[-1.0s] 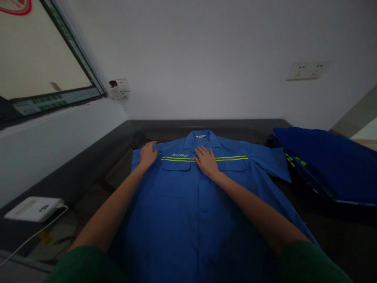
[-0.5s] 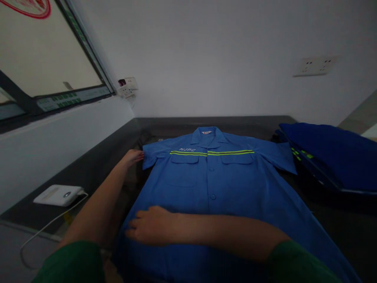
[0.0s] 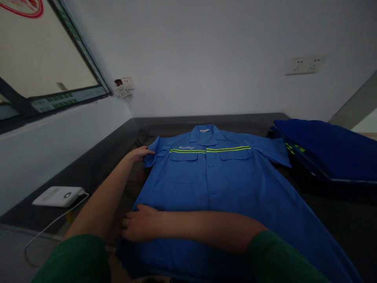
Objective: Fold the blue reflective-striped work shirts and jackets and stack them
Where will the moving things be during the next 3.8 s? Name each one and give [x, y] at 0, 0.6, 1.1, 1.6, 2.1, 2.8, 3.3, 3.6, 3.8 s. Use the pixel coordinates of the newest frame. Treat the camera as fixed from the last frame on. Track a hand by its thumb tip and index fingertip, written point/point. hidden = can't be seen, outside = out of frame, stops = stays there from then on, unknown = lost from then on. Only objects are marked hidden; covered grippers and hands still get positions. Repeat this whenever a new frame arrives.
blue work shirt with reflective stripes: [212, 193] [212, 193] [215, 192] [231, 195] stops
left hand: [158, 155]/[157, 152] [159, 151]/[158, 152] [173, 141]/[174, 137] [208, 141]/[206, 140] [205, 204]/[204, 201] outside unknown
right hand: [127, 234]/[127, 237] [123, 236]/[122, 242] [146, 229]/[141, 233] [202, 238]/[202, 238] [210, 244]/[208, 241] outside outside outside outside

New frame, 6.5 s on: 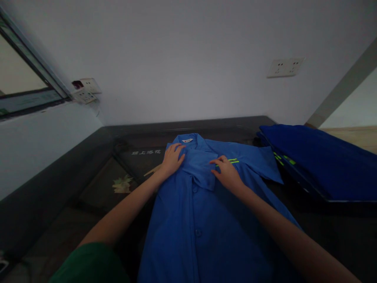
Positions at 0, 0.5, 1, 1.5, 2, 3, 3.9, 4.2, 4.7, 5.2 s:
blue work shirt with reflective stripes: [212, 204] [211, 210] [212, 213] [213, 213] [213, 212] [213, 205] [215, 215] [209, 210] [204, 208] [205, 208]
left hand: [184, 155]/[185, 148] [193, 185]/[187, 188] [187, 179]/[183, 182] [189, 188]/[191, 186] [179, 174]/[183, 169] [177, 150]/[174, 145] [160, 203]/[156, 208] [157, 201]/[157, 208] [153, 200]/[155, 210] [177, 232]/[185, 210]
right hand: [211, 171]/[208, 165] [197, 180]/[191, 175] [193, 182]/[191, 180] [199, 183]/[194, 183] [190, 180]/[188, 175] [186, 195]/[183, 181] [171, 153]/[169, 150] [167, 147]/[171, 144] [167, 145]/[169, 143] [154, 165]/[161, 155]

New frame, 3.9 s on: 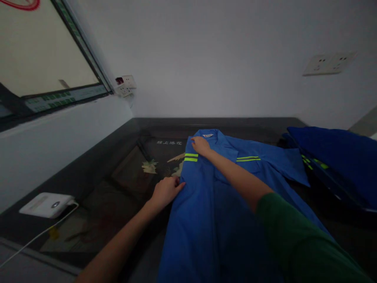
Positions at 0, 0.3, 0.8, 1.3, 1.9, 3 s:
blue work shirt with reflective stripes: [233, 203] [227, 199] [221, 196] [223, 195] [226, 204] [233, 217]
left hand: [183, 184]/[179, 188] [181, 181]/[180, 188] [177, 181]/[178, 189] [197, 209]/[205, 193] [203, 249]/[221, 223] outside
right hand: [194, 143]/[192, 141] [190, 139]/[193, 137] [189, 137]/[191, 136] [178, 154]/[184, 146] [177, 154]/[181, 146] [208, 169]/[206, 163]

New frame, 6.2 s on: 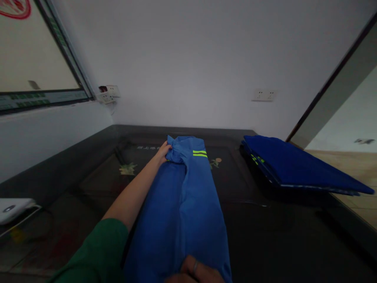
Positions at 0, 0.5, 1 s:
left hand: [174, 148]/[174, 143] [176, 152]/[174, 148] [176, 161]/[179, 154]

